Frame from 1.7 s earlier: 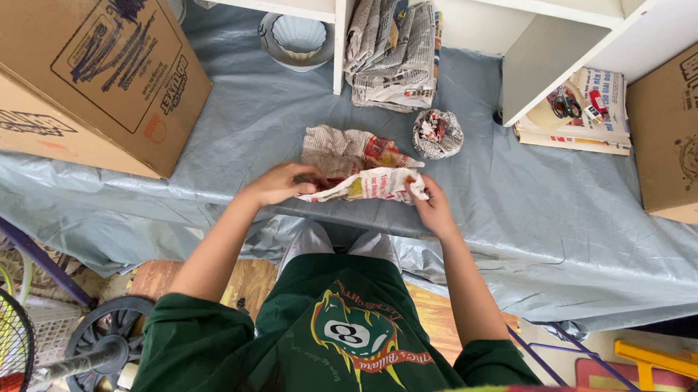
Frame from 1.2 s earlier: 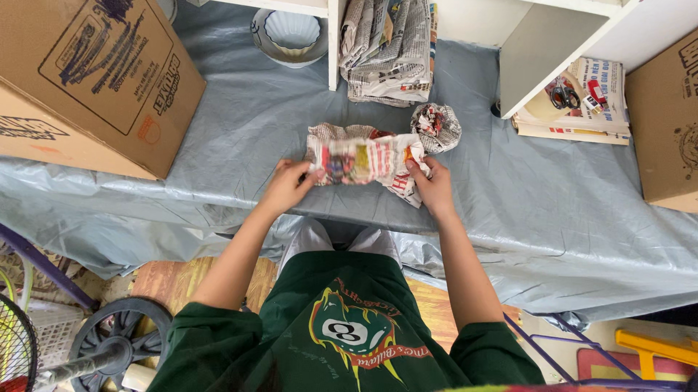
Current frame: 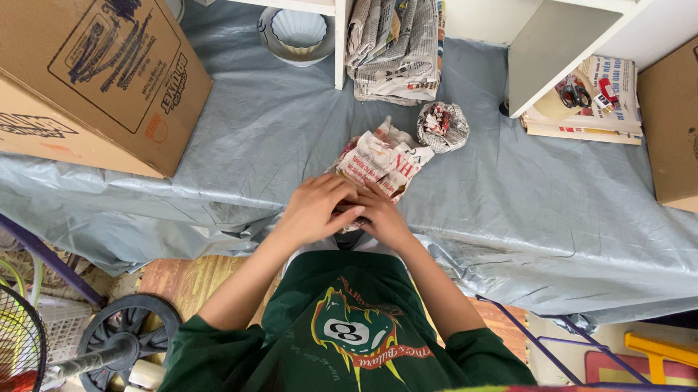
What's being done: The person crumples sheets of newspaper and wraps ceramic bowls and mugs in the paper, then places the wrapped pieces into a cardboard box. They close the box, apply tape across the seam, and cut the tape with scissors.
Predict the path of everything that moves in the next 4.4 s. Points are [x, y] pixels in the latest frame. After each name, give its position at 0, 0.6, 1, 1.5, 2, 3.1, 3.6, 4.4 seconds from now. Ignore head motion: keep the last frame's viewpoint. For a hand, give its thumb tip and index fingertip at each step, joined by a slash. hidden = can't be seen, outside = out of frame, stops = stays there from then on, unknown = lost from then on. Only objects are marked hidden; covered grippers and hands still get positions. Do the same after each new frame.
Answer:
newspaper sheet with red and yellow print: [373, 169] [383, 159] [373, 141] [379, 150] [405, 155] [381, 53] [376, 70] [380, 70]
left hand: [356, 211]/[351, 201] [370, 192]/[357, 151] [355, 152]/[335, 134] [368, 157]/[358, 150] [392, 61]/[364, 34] [410, 93]/[391, 78] [408, 103]/[392, 83] [391, 99]/[365, 72]
right hand: [355, 223]/[341, 206] [401, 160]/[393, 161] [378, 168]/[381, 144] [364, 181]/[366, 145] [400, 173]/[402, 161] [400, 76]/[376, 45] [366, 38]/[372, 18] [366, 24]/[369, 5]

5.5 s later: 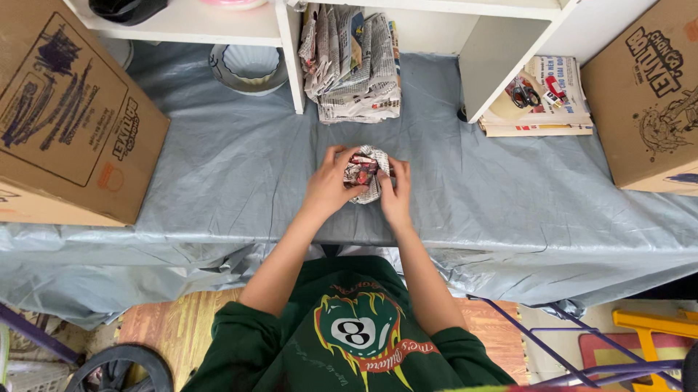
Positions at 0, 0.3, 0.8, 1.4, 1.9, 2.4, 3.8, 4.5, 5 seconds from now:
small newspaper piece with red picture: [360, 171] [358, 168] [323, 172] [334, 177] [343, 185] [349, 181] [352, 175] [347, 189] [347, 185]
black-and-white newspaper sheet: [371, 181] [372, 176] [407, 157] [437, 151] stops
left hand: [365, 186]/[356, 148] [366, 179]/[353, 147] [338, 182]/[315, 156] [347, 191]/[331, 162] [349, 199]/[337, 172] [340, 185]/[336, 171] [316, 156]/[319, 165] [342, 197]/[340, 179] [330, 165]/[328, 166]
right hand: [382, 172]/[386, 158] [385, 171]/[387, 160] [421, 167]/[431, 154] [367, 179]/[370, 166] [362, 189]/[367, 177] [364, 194]/[369, 185] [378, 189]/[375, 187] [367, 201]/[363, 203] [357, 191]/[359, 176]

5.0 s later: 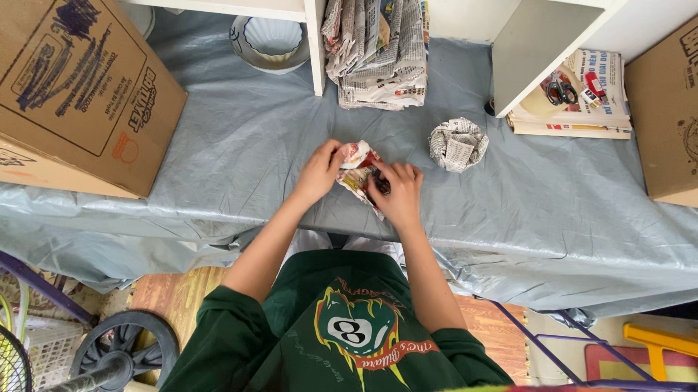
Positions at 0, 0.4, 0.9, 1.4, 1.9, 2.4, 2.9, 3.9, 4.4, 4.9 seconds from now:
small newspaper piece with red picture: [361, 174] [363, 178] [361, 179] [353, 163] [346, 166] [344, 167] [390, 157] [345, 155] [349, 157] [358, 161]
small square blue-and-white dish: hidden [362, 163] [362, 159] [315, 71] outside outside outside outside outside outside
left hand: [346, 152]/[343, 153] [352, 158]/[356, 158] [345, 156]/[348, 157] [325, 143]/[332, 151] [333, 143]/[339, 150] [335, 145]/[341, 149] [335, 151]/[338, 145] [331, 141]/[337, 145] [328, 141]/[333, 146] [340, 150]/[343, 149]
right hand: [370, 181]/[374, 166] [365, 182]/[375, 162] [365, 171]/[371, 146] [332, 73]/[330, 64] [316, 7]/[324, 10] outside/[334, 6] [318, 15]/[336, 3] [312, 10]/[312, 4] [318, 10]/outside [352, 156]/[353, 125]

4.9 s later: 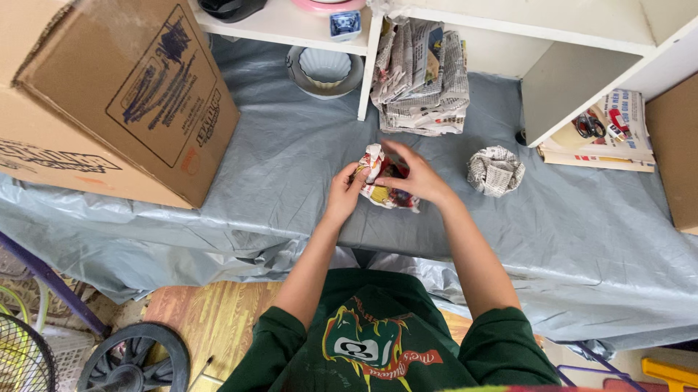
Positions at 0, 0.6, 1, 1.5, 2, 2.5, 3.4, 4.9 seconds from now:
small newspaper piece with red picture: [386, 182] [397, 192] [394, 196] [404, 193] [389, 182] [396, 185] [389, 179] [410, 75]
left hand: [368, 171]/[370, 170] [361, 178]/[363, 170] [355, 176]/[356, 174] [391, 197]/[386, 170] [369, 187]/[362, 187] [368, 186]/[367, 180] [364, 203]/[367, 175] [423, 140]/[418, 110]
right hand: [383, 177]/[386, 147] [403, 197]/[412, 170] [408, 184]/[410, 177] [405, 183]/[419, 172] [420, 177]/[427, 176] [409, 195]/[418, 192] [401, 205]/[400, 180] [393, 75]/[386, 45]

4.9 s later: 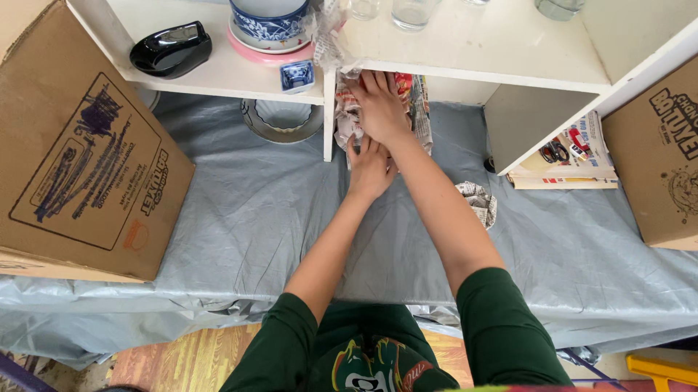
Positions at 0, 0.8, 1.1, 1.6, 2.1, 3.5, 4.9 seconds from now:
black-and-white newspaper sheet: [477, 204] [477, 204] [477, 204] [455, 205] [387, 208] [377, 219] [406, 239]
left hand: [395, 166]/[387, 137] [392, 166]/[379, 131] [381, 149]/[365, 119] [404, 174]/[408, 159] [388, 220]/[372, 196] [355, 226]/[353, 209] [386, 235]/[373, 213]
right hand: [358, 105]/[349, 76] [336, 105]/[340, 81] [375, 124]/[375, 103] [465, 207]/[476, 189] [401, 200]/[397, 183] [377, 213]/[381, 203] [425, 209]/[426, 199]

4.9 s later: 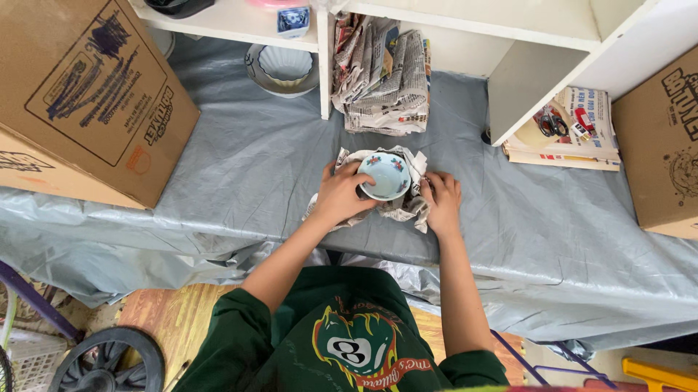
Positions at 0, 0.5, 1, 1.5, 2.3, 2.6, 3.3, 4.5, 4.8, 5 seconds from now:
black-and-white newspaper sheet: [398, 207] [387, 176] [403, 178] [393, 175] [377, 173] [378, 167] [384, 187] [377, 202] stops
light blue floral bowl: [384, 176] [281, 89] [284, 66] [283, 66] [283, 60] stops
left hand: [381, 203]/[370, 182] [296, 117]/[274, 113] [300, 75]/[276, 69] [300, 82]/[274, 72] [386, 225]/[390, 205] [379, 206]/[361, 178] [353, 211]/[361, 184] [343, 205]/[341, 180] [342, 201]/[340, 175] [328, 184]/[332, 147]
right hand: [423, 184]/[425, 175] [427, 184]/[430, 179] [425, 187]/[429, 181] [420, 186]/[424, 180] [412, 189]/[417, 188] [439, 198]/[443, 197] [411, 165]/[435, 128] [432, 202]/[428, 189] [370, 210]/[364, 177] [358, 226]/[357, 189]

